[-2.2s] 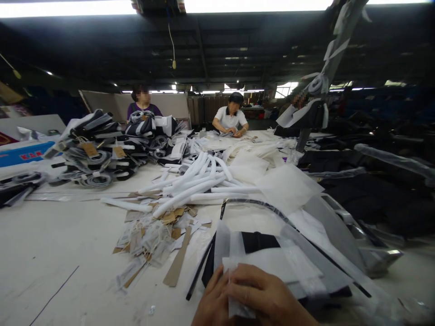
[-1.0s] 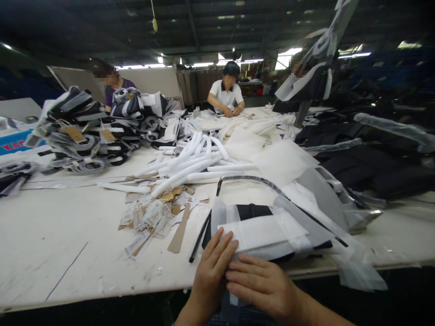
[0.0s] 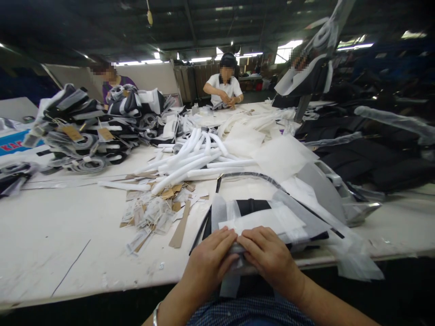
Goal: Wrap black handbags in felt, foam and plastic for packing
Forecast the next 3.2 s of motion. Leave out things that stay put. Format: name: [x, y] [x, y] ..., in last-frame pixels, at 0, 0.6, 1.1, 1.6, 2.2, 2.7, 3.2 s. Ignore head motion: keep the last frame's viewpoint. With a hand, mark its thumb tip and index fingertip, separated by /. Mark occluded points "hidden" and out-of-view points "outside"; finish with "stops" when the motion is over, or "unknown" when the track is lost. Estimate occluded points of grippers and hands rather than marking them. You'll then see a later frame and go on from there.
clear plastic wrapping strip: [235, 252] [233, 244] [233, 243] [235, 256] [240, 285] [246, 290] [234, 231]
left hand: [234, 257]/[237, 235] [228, 252]/[238, 237] [228, 254]/[241, 241] [228, 253]/[240, 240] [229, 253]/[242, 240] [233, 255]/[242, 242] [224, 254]/[235, 245]
right hand: [245, 247]/[236, 239] [246, 236]/[239, 218] [250, 242]/[241, 232] [238, 289]/[226, 286] outside [247, 267]/[231, 265] [234, 220]/[238, 229]

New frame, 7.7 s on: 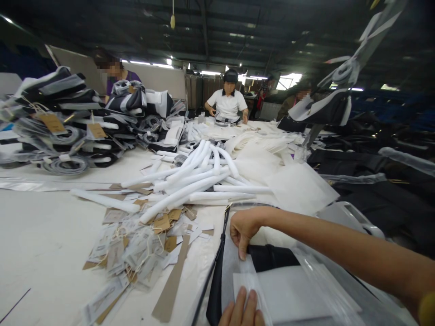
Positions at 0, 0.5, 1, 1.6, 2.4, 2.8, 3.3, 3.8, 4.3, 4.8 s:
black handbag wrapped in felt: [279, 290] [282, 291] [290, 297] [295, 305] [298, 314] [291, 293] [309, 310] hidden hidden hidden
clear plastic wrapping strip: [248, 285] [250, 284] [251, 285] [252, 293] [257, 315] [250, 293] hidden hidden hidden hidden
right hand: [244, 267]/[241, 250] [238, 242]/[240, 241] [247, 280]/[247, 269] [250, 288]/[247, 267] [314, 254]/[309, 233] [349, 270]/[335, 231] [386, 236]/[328, 216] unknown

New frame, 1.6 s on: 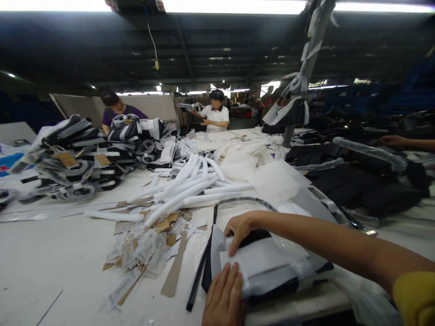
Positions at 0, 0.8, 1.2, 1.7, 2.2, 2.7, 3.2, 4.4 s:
black handbag wrapped in felt: [265, 264] [267, 270] [261, 256] [255, 249] [262, 274] [260, 275] [261, 276] [264, 271]
clear plastic wrapping strip: [235, 263] [238, 276] [231, 261] hidden hidden hidden hidden hidden
left hand: [241, 296]/[241, 277] [219, 270]/[220, 256] [209, 236]/[200, 222] [229, 267]/[226, 240] [266, 183]/[265, 203] [272, 182]/[267, 180] [252, 194]/[246, 185] [231, 236]/[237, 223]
right hand: [232, 258]/[232, 247] [279, 227]/[278, 214] [300, 232]/[296, 208] [289, 194]/[271, 192] [298, 168]/[282, 183] [255, 230]/[250, 188] [246, 234]/[242, 201] [243, 255]/[238, 220]

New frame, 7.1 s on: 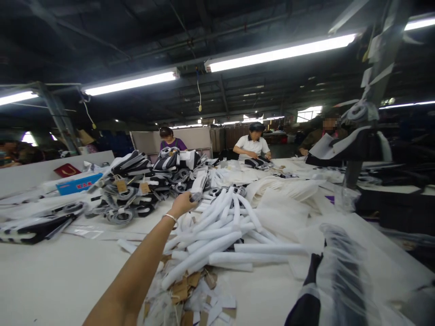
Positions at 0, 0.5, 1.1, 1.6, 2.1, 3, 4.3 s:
rolled strap in plastic: [196, 197] [371, 252] hidden outside outside [306, 230] [307, 258]

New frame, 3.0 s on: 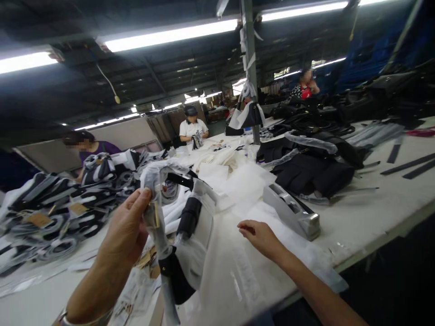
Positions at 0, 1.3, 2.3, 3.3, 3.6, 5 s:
black handbag wrapped in felt: [189, 244] [173, 259] [166, 273] [178, 276] [175, 278] [174, 281]
rolled strap in plastic: [165, 184] [173, 196] [170, 200] [180, 211] [176, 209] [178, 206]
brown and white paper strip: hidden [180, 296] [204, 218] [180, 227] [175, 225] [171, 221]
left hand: [158, 189]/[161, 189] [179, 204]/[184, 202] [165, 204]/[171, 209] [171, 225]/[181, 218] [171, 225]/[181, 223] [171, 224]/[172, 214]
right hand: [241, 229]/[236, 230] [191, 317]/[179, 300] [212, 229]/[215, 234] [173, 225]/[172, 227] [172, 220]/[174, 230] [172, 221]/[171, 216]

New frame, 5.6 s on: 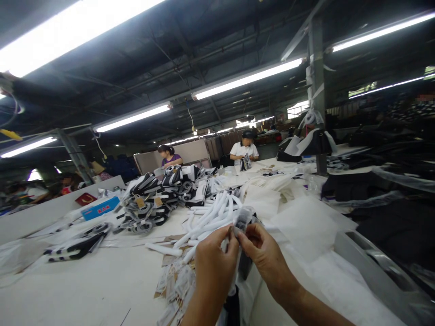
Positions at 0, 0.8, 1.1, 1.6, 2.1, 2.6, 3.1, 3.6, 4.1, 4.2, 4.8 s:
black handbag wrapped in felt: [241, 288] [244, 293] [250, 290] [257, 276] [258, 277] [253, 275] [246, 290] [247, 286] [249, 288] [247, 289] [244, 294]
rolled strap in plastic: [243, 222] [246, 228] [249, 234] [241, 233] [241, 231] [243, 229] [249, 231] [249, 233] [250, 233] [249, 233] [248, 238]
brown and white paper strip: [235, 232] [239, 238] [243, 246] [237, 241] [237, 242] [238, 240] [244, 244] [244, 247] [245, 247] [243, 247] [245, 243]
piece of clear tape: hidden hidden hidden [417, 279] outside outside [248, 247] [249, 250] [248, 249] [246, 250] [247, 245]
left hand: [232, 234]/[237, 230] [238, 243]/[236, 229] [249, 244]/[243, 233] [240, 238]/[230, 230] [238, 239]/[228, 230] [240, 237]/[231, 231] [245, 246]/[238, 236] [243, 246]/[240, 240] [246, 249]/[240, 239] [245, 249]/[240, 241] [239, 278]/[226, 246]
right hand: [236, 231]/[240, 233] [242, 239]/[239, 237] [263, 251]/[259, 247] [411, 277]/[425, 294] outside outside [249, 246]/[251, 259] [251, 250]/[250, 262] [249, 248]/[241, 244] [248, 250]/[241, 244] [247, 240]/[243, 234]

